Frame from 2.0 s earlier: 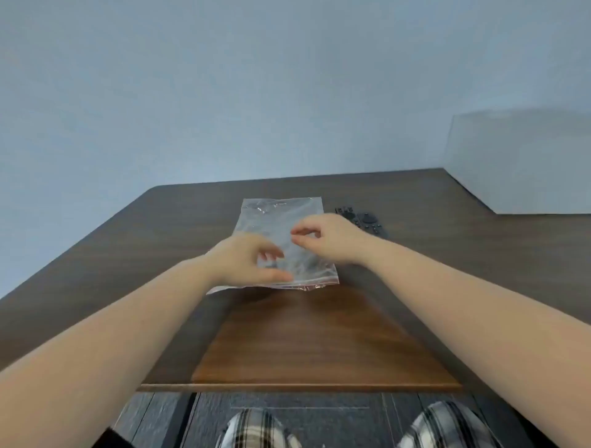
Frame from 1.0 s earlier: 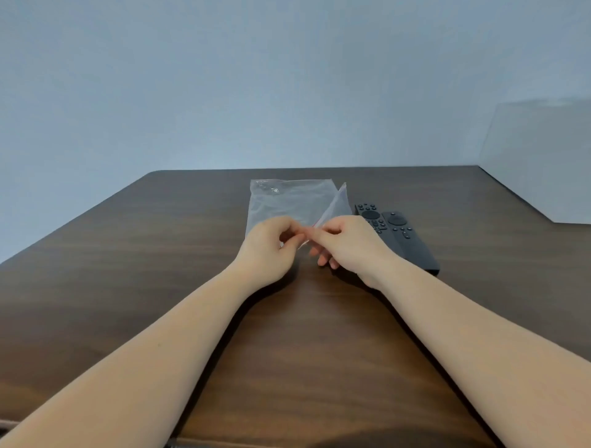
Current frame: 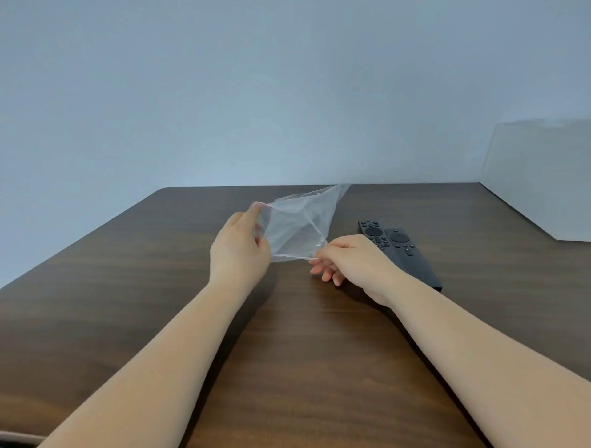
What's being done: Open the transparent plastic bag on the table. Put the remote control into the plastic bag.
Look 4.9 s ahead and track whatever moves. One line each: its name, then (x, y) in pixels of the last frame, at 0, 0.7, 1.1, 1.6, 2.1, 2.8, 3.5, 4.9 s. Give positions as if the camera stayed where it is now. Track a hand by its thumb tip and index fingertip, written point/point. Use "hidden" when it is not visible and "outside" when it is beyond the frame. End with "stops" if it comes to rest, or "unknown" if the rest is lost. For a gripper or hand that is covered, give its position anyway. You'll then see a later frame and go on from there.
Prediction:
transparent zip plastic bag: (297, 224) (297, 232) (297, 236) (289, 232) (278, 233) (284, 229) stops
black remote with many buttons: (380, 246) (380, 246) (365, 240) (376, 187) (323, 267) (282, 252) (272, 226) (264, 223)
black remote with round pad and few buttons: (412, 258) (412, 258) (412, 258) (412, 258) (412, 258) (412, 258) (412, 258) (316, 269)
left hand: (254, 233)/(261, 199) (278, 244)/(269, 235) (281, 241)/(288, 244) (282, 237)/(287, 241) (253, 225)/(259, 223) (284, 237)/(290, 237) (281, 233)/(288, 235) (278, 237)/(284, 236)
right hand: (321, 254)/(312, 267) (359, 263)/(376, 242) (378, 256)/(377, 247) (397, 198)/(392, 201) (349, 265)/(344, 265) (298, 268)/(297, 271) (298, 245)/(292, 248) (316, 271)/(331, 275)

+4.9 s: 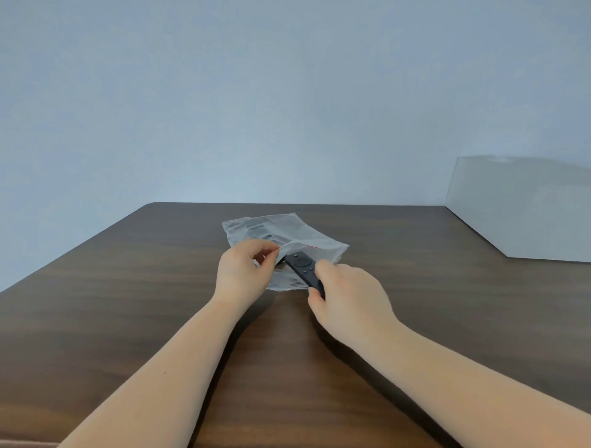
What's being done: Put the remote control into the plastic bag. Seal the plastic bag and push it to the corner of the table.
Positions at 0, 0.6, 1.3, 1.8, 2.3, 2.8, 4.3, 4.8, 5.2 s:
black remote with round pad and few buttons: (313, 279) (307, 269) (295, 252) (288, 246) (288, 239) (283, 235) (281, 238) (286, 241) (290, 245)
left hand: (274, 251)/(280, 251) (277, 252)/(284, 252) (274, 252)/(281, 252) (291, 278)/(288, 267) (266, 258)/(269, 255) (264, 255)/(264, 253) (265, 261)/(265, 266) (257, 264)/(256, 270) (257, 274)/(253, 278)
right hand: (310, 281)/(324, 284) (298, 270)/(311, 268) (313, 272)/(308, 273) (319, 266)/(319, 277) (315, 271)/(311, 234) (277, 253)/(275, 257) (287, 260)/(290, 270) (347, 261)/(350, 269) (358, 264)/(346, 264)

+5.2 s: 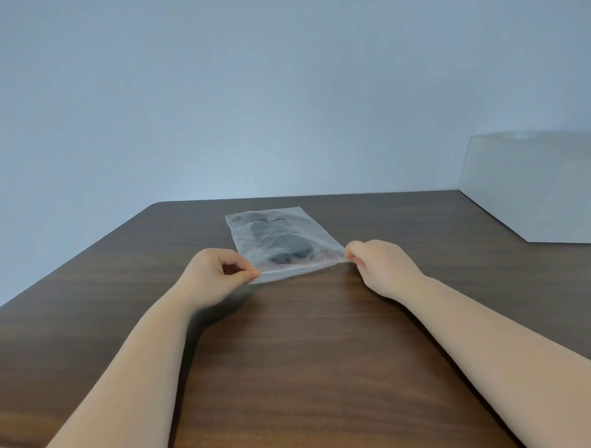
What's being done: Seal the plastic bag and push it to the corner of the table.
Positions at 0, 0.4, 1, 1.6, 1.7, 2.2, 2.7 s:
transparent zip plastic bag: (282, 243) (286, 244) (309, 232) (417, 213) (428, 210) (442, 210) (447, 210)
black remote with many buttons: (269, 240) (270, 238) (299, 229) (411, 207) (421, 204) (434, 202) (437, 204)
black remote with round pad and few buttons: (291, 240) (292, 238) (317, 227) (428, 209) (438, 206) (454, 204) (455, 206)
left hand: (257, 272)/(253, 277) (241, 226)/(247, 242) (309, 247)/(296, 228) (417, 225)/(406, 214) (428, 223)/(418, 215) (443, 222)/(423, 219) (430, 226)/(415, 220)
right hand: (364, 257)/(351, 257) (363, 234)/(350, 228) (343, 233)/(333, 219) (459, 213)/(446, 206) (471, 213)/(458, 207) (489, 216)/(485, 210) (492, 220)/(490, 218)

